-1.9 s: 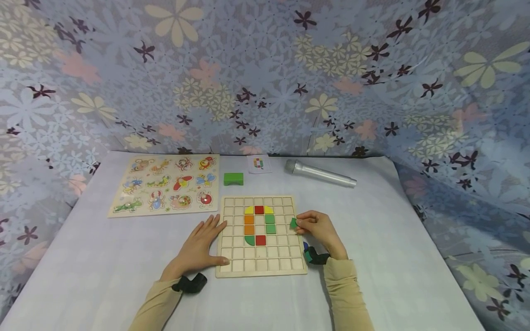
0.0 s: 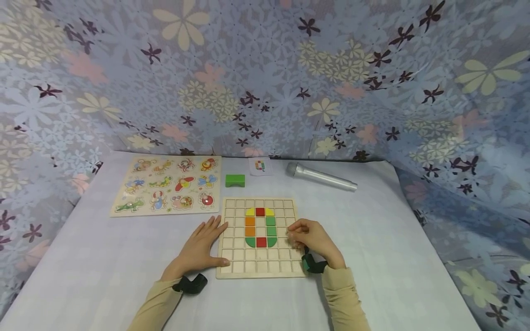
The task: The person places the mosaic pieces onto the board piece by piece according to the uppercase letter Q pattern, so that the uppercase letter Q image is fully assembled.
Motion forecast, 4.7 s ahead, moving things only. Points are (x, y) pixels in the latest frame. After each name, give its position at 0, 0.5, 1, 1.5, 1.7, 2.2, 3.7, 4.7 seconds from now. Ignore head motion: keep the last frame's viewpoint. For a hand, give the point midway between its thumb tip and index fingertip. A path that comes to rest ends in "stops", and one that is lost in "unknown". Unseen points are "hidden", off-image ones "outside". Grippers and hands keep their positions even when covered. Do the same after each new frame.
small blue mosaic piece: hidden (306, 248) (305, 239) (302, 227) (302, 225) (299, 219) hidden (273, 250)
right hand: (295, 233) (315, 247) (310, 236) (307, 226) (306, 226) (310, 227) (318, 214) (283, 253)

